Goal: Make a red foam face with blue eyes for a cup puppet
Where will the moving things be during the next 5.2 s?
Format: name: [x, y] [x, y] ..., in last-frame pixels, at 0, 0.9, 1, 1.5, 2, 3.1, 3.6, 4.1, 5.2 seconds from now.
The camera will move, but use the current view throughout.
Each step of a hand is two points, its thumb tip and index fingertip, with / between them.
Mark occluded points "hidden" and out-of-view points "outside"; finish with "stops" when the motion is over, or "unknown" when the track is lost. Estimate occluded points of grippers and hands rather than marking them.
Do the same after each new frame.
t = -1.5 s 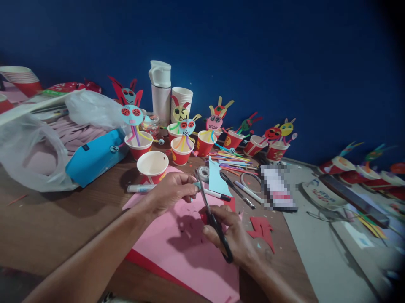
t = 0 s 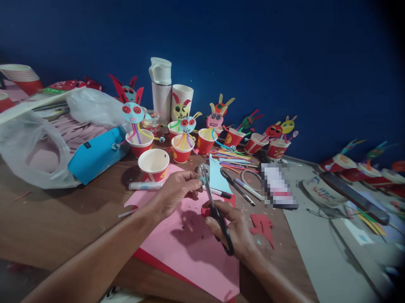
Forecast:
left hand: [204, 182]/[203, 184] [196, 188]/[197, 189] [196, 188]/[197, 189] [202, 186]/[201, 189] [202, 182]/[200, 186] [198, 187]/[198, 189] [203, 187]/[203, 188] [201, 183]/[200, 186] [200, 184]/[199, 187]
right hand: [206, 217]/[203, 208] [203, 225]/[200, 213] [203, 226]/[200, 213] [205, 220]/[203, 209] [204, 221]/[202, 210] [202, 226]/[200, 213] [203, 222]/[202, 211] [204, 221]/[202, 210] [202, 226]/[200, 214]

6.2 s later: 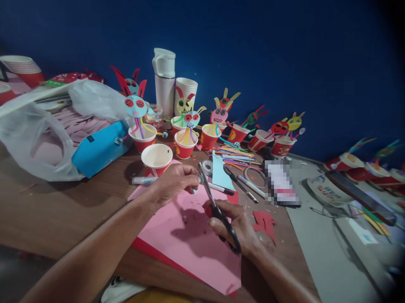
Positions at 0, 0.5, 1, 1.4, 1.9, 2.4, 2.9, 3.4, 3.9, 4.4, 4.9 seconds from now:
black-handled scissors: [216, 210] [216, 210] [218, 212] [224, 215] [230, 216] [236, 203] [254, 227] [264, 237] [258, 234] [259, 240] [288, 265]
small light blue foam circle: [201, 178] [199, 179] [198, 182] [199, 184] [200, 190] [203, 187] [208, 183] [212, 185] [212, 185] [216, 188] [219, 196]
left hand: [202, 181]/[202, 183] [200, 183]/[200, 184] [198, 187]/[199, 188] [198, 190]/[199, 190] [200, 193]/[202, 195] [205, 191]/[203, 193] [212, 185]/[207, 188] [214, 186]/[210, 192] [215, 187]/[209, 191] [220, 189]/[214, 196] [223, 198]/[218, 204]
right hand: [207, 221]/[203, 211] [208, 223]/[205, 212] [210, 223]/[209, 216] [215, 226]/[213, 216] [223, 230]/[217, 212] [228, 212]/[224, 198] [270, 241]/[257, 222] [265, 249]/[256, 223] [275, 254]/[262, 233] [278, 262]/[263, 240] [222, 197]/[222, 200]

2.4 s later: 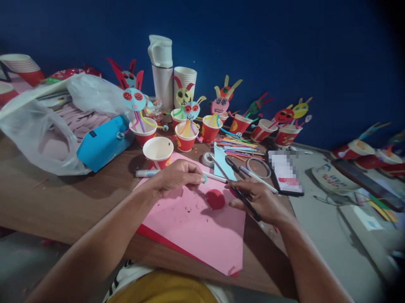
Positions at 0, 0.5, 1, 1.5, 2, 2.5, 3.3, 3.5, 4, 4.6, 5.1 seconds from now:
black-handled scissors: [237, 192] [255, 215] [264, 223] [259, 221] [259, 227] [272, 243] stops
small light blue foam circle: [204, 178] [209, 174] [213, 175] [213, 175] [217, 178] [219, 186] [223, 185] [221, 187] [220, 188] [220, 189] [227, 184]
left hand: [206, 181]/[205, 183] [213, 175]/[208, 179] [215, 176]/[211, 182] [216, 178]/[210, 181] [220, 180]/[215, 186] [224, 188]/[219, 194] [223, 185]/[220, 189] [225, 187]/[222, 191] [223, 187]/[217, 194] [222, 186]/[215, 192] [199, 192]/[195, 198]
right hand: [229, 201]/[225, 188] [270, 227]/[258, 210] [265, 234]/[257, 212] [276, 240]/[263, 220] [279, 247]/[264, 227] [223, 187]/[224, 190] [228, 184]/[225, 189] [225, 187]/[222, 193] [226, 189]/[221, 195] [226, 191]/[223, 197] [230, 184]/[227, 189]

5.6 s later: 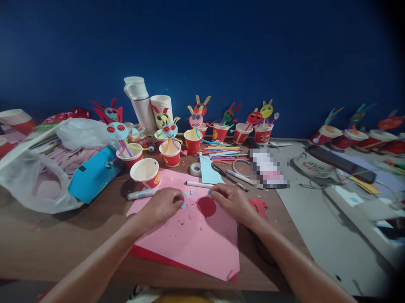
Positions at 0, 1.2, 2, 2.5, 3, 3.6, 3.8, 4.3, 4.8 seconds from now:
left hand: [182, 202]/[185, 208] [215, 262]/[210, 227] [215, 261]/[212, 226] [216, 264]/[211, 228] [215, 275]/[216, 238] [205, 270]/[210, 237] [209, 268]/[210, 236] [206, 258]/[209, 236] [204, 248]/[210, 237]
right hand: [212, 193]/[212, 199] [218, 187]/[216, 193] [214, 195]/[215, 198] [215, 190]/[214, 194] [218, 198]/[217, 201] [242, 268]/[233, 265] [242, 272]/[237, 275] [240, 216]/[236, 216] [230, 184]/[228, 186]

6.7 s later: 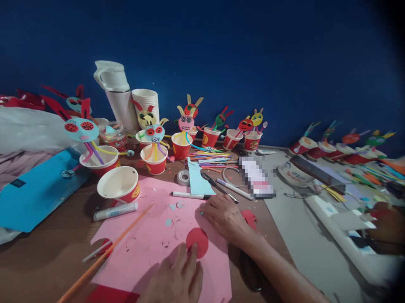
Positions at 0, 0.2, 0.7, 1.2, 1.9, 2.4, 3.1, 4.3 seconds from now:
small light blue foam circle: [202, 214] [202, 213] [199, 224] [194, 236] hidden hidden hidden [202, 234]
small light blue foam circle: [168, 222] [168, 222] [168, 222] [168, 222] [168, 222] [169, 222] [169, 221] [194, 236]
left hand: [191, 280]/[198, 264] [191, 277]/[198, 261] outside/[202, 263] outside/[199, 263] [199, 293]/[198, 264] outside/[203, 264] stops
right hand: [206, 211]/[201, 211] [205, 210]/[203, 212] [197, 233]/[195, 239] [197, 230]/[192, 230] [182, 222]/[177, 222] [170, 221]/[169, 221] [171, 220]/[169, 221] [204, 233]/[201, 234]

